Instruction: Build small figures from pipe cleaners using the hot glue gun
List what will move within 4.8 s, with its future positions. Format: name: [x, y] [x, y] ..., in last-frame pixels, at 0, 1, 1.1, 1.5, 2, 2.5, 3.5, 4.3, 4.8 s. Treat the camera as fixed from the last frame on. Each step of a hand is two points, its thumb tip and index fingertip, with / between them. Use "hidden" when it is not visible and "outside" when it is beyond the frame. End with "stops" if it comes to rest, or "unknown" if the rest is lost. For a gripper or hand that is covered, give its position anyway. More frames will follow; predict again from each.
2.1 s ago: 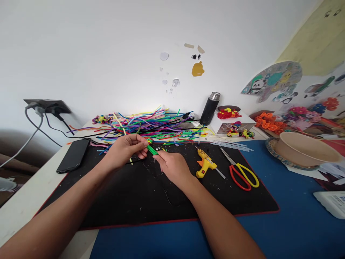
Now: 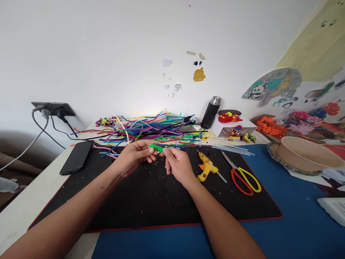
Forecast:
left hand: [156, 149]/[157, 145] [161, 153]/[161, 151] [160, 152]/[159, 154] [161, 153]/[158, 153] [160, 152]/[155, 155] [155, 147]/[150, 151] [154, 149]/[148, 153] stops
right hand: [164, 148]/[160, 157] [162, 151]/[161, 158] [162, 151]/[160, 158] [162, 151]/[161, 160] [161, 150]/[160, 160] [163, 148]/[157, 157] [159, 156]/[157, 153] stops

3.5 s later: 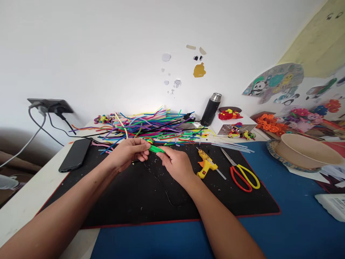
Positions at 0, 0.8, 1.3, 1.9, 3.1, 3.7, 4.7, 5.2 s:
green pipe cleaner: [155, 150] [155, 150] [155, 149] [156, 149] [153, 158] [156, 158] stops
left hand: [154, 146]/[147, 150] [153, 147]/[147, 150] [153, 146]/[148, 150] [156, 147]/[154, 148] [150, 152]/[153, 157] [147, 158]/[153, 164] [156, 154]/[156, 157] [155, 157]/[156, 160]
right hand: [158, 153]/[156, 150] [158, 152]/[157, 157] [159, 152]/[156, 155] [160, 150]/[159, 160] [155, 156]/[153, 161] [154, 158]/[154, 166] [156, 156]/[155, 163] [155, 158]/[152, 165]

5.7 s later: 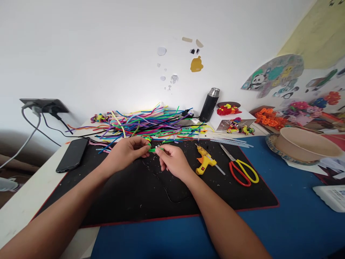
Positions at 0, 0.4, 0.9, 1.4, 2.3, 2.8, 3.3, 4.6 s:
left hand: [152, 148]/[150, 150] [151, 155]/[154, 158] [155, 152]/[159, 150] [154, 145]/[153, 140] [153, 147]/[151, 148] [146, 153]/[150, 155] [151, 149]/[152, 148] [152, 153]/[155, 156]
right hand: [155, 149]/[155, 154] [155, 153]/[157, 162] [155, 150]/[156, 158] [156, 147]/[156, 154] [157, 149]/[154, 153] [153, 155]/[154, 165] [155, 152]/[152, 158] [151, 159]/[152, 164]

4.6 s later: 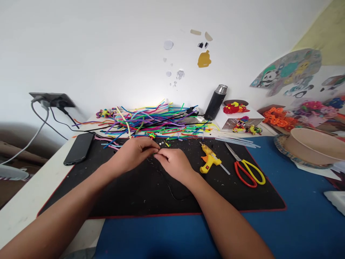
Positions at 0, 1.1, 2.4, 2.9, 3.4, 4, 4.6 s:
left hand: [157, 149]/[159, 152] [159, 149]/[162, 144] [158, 143]/[156, 144] [159, 144]/[156, 144] [158, 144]/[156, 143] [161, 144]/[158, 146] [162, 144]/[158, 145]
right hand: [155, 155]/[156, 160] [152, 155]/[156, 147] [154, 154]/[157, 139] [157, 152]/[157, 142] [157, 151]/[158, 144] [157, 153]/[159, 141] [159, 151]/[160, 146]

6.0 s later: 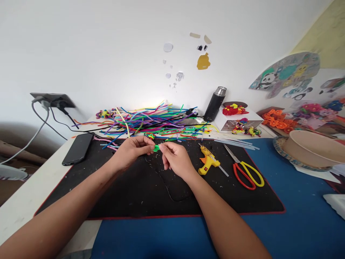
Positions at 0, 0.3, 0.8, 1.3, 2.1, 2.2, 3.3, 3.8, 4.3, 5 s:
left hand: [157, 148]/[154, 147] [158, 149]/[156, 147] [159, 147]/[159, 147] [162, 146]/[159, 150] [160, 145]/[156, 146] [160, 145]/[155, 145] [158, 151]/[159, 150] [158, 147]/[158, 152] [158, 149]/[154, 154] [156, 146]/[152, 153]

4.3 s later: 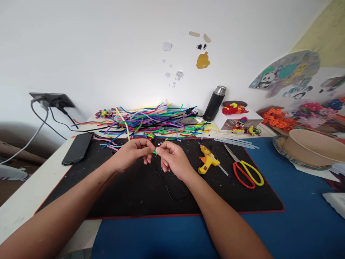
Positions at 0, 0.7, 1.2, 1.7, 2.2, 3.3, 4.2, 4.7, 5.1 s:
green pipe cleaner: [155, 152] [155, 149] [157, 149] [155, 146] [154, 148] [156, 151] [159, 145] [155, 145] [157, 147]
left hand: [157, 148]/[153, 154] [156, 145]/[151, 152] [160, 149]/[154, 155] [157, 144]/[152, 152] [156, 146]/[151, 152] [159, 147]/[152, 155] [163, 147]/[156, 153] [160, 148]/[153, 153] [159, 152]/[160, 147]
right hand: [156, 148]/[160, 154] [157, 146]/[159, 151] [158, 145]/[162, 151] [157, 145]/[157, 151] [157, 145]/[156, 147] [157, 146]/[159, 151] [159, 144]/[161, 149] [157, 146]/[158, 152] [158, 146]/[161, 153]

